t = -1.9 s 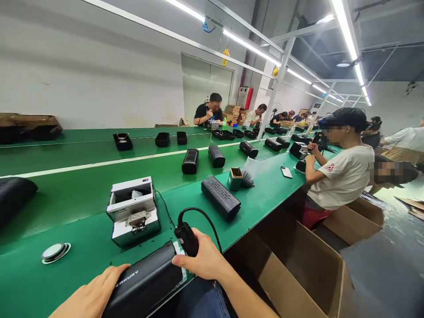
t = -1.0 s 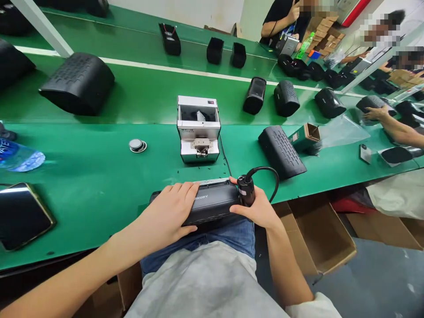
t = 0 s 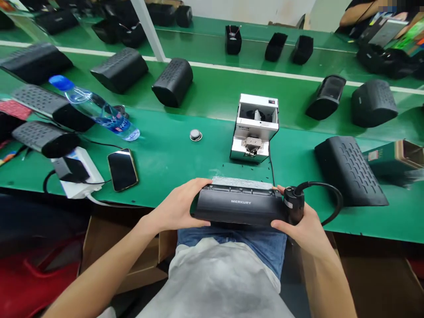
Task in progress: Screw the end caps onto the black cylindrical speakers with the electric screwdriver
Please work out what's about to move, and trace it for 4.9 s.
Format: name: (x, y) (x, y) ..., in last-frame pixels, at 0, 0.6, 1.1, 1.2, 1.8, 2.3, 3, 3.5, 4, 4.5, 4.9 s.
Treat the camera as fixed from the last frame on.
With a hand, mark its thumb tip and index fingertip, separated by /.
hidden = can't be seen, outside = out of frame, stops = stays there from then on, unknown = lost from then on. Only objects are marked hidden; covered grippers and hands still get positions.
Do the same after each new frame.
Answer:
black cylindrical speaker: (241, 204) (240, 193) (241, 200) (239, 201) (247, 201) stops
black corded electric screwdriver: (293, 205) (287, 209) hidden hidden (411, 12) (353, 18) hidden (217, 119) (223, 122) hidden (392, 4)
left hand: (207, 221)/(212, 185) (213, 191)/(220, 179) (216, 202)/(215, 174) (216, 202)/(215, 170) (218, 207)/(218, 170) (220, 212)/(218, 170) (224, 218)/(219, 172) unknown
right hand: (268, 218)/(275, 190) (274, 211)/(286, 186) outside unknown

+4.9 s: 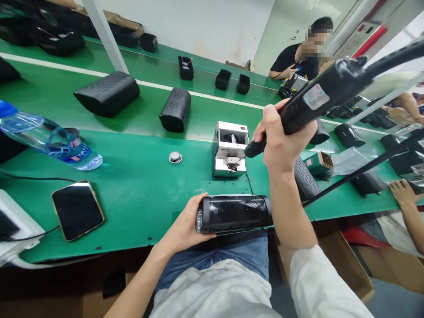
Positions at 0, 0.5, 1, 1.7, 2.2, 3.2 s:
black corded electric screwdriver: (305, 106) (292, 103) (299, 110) (286, 127) (250, 158) (316, 108)
right hand: (260, 105)/(263, 119) (259, 103)/(261, 114) (259, 109)/(267, 119) (238, 135)/(247, 134) (218, 159)/(228, 163) (273, 101)/(277, 118)

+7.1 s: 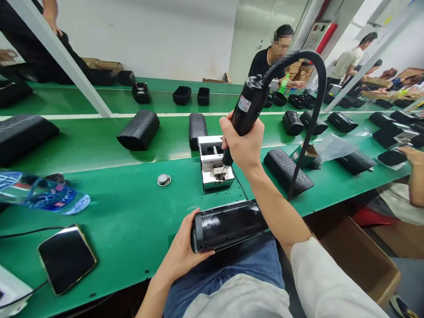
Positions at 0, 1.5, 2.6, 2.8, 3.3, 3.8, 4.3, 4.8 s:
black corded electric screwdriver: (245, 115) (240, 112) (288, 118) (307, 115) (246, 118) (309, 125) (324, 138) (299, 158)
left hand: (208, 247)/(199, 211) (209, 247)/(199, 210) (208, 247)/(199, 211) (209, 248)/(200, 211) (209, 247)/(200, 211) (210, 245)/(200, 211) (209, 246)/(200, 211) (217, 268)/(203, 212)
right hand: (218, 116)/(226, 125) (212, 118)/(222, 128) (273, 99)/(282, 106) (266, 106)/(277, 110) (217, 122)/(225, 130) (270, 129)/(280, 130) (281, 143)/(291, 140) unknown

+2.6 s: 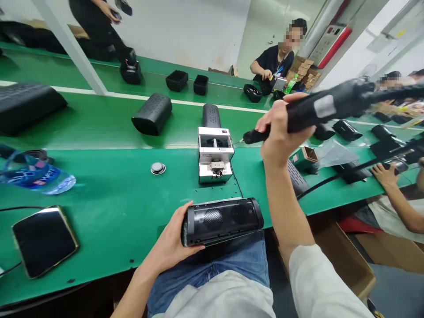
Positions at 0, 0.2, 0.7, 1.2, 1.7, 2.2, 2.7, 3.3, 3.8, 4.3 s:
black corded electric screwdriver: (306, 113) (334, 110) (258, 108) (330, 123) (345, 140) (311, 159) (287, 173) (261, 113) (267, 109) (249, 115)
left hand: (198, 240)/(193, 203) (199, 241)/(194, 204) (199, 241)/(194, 203) (200, 239)/(194, 203) (199, 239)/(194, 204) (205, 262)/(197, 205) (207, 254)/(195, 204) (201, 242)/(195, 203) stops
right hand: (294, 88)/(300, 99) (286, 94)/(297, 102) (226, 109)/(233, 119) (284, 123)/(294, 126) (293, 140)/(304, 138) unknown

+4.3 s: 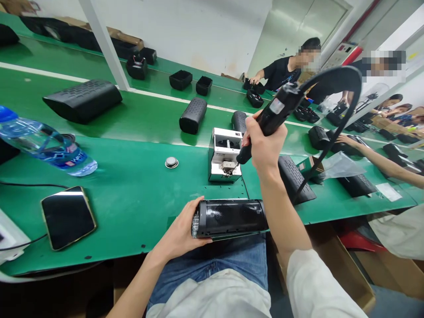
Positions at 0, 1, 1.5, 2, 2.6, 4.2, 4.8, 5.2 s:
black cylindrical speaker: (231, 218) hidden hidden (214, 226) (232, 219) hidden hidden (232, 219)
black corded electric screwdriver: (270, 119) hidden (200, 220) (267, 203) (275, 116) hidden (355, 198) (300, 119)
right hand: (247, 116)/(252, 121) (174, 254)/(218, 222) (142, 270)/(182, 234) (191, 276)/(218, 218) (248, 109)/(254, 121) unknown

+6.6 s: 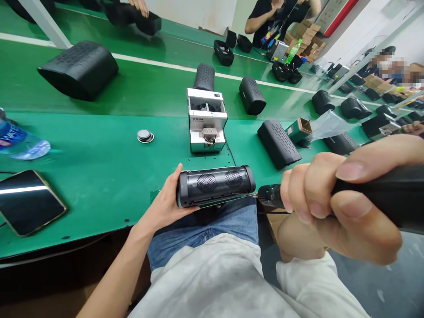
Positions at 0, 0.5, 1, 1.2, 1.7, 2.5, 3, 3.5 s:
black corded electric screwdriver: (354, 194) (300, 180) (282, 177) (302, 167) (265, 35) (398, 118) (421, 186) (347, 181)
left hand: (197, 205)/(180, 165) (197, 208)/(183, 167) (198, 212)/(186, 169) (195, 209)/(185, 168) (194, 207)/(183, 166) (196, 204)/(181, 165) (197, 204)/(181, 161) (193, 206)/(187, 174)
right hand: (344, 200)/(361, 179) (266, 185)/(278, 179) (263, 181)/(267, 183) (259, 178)/(267, 178) (214, 26)/(233, 52) (379, 71)/(416, 74) (386, 157)/(415, 161) (296, 172)/(309, 176)

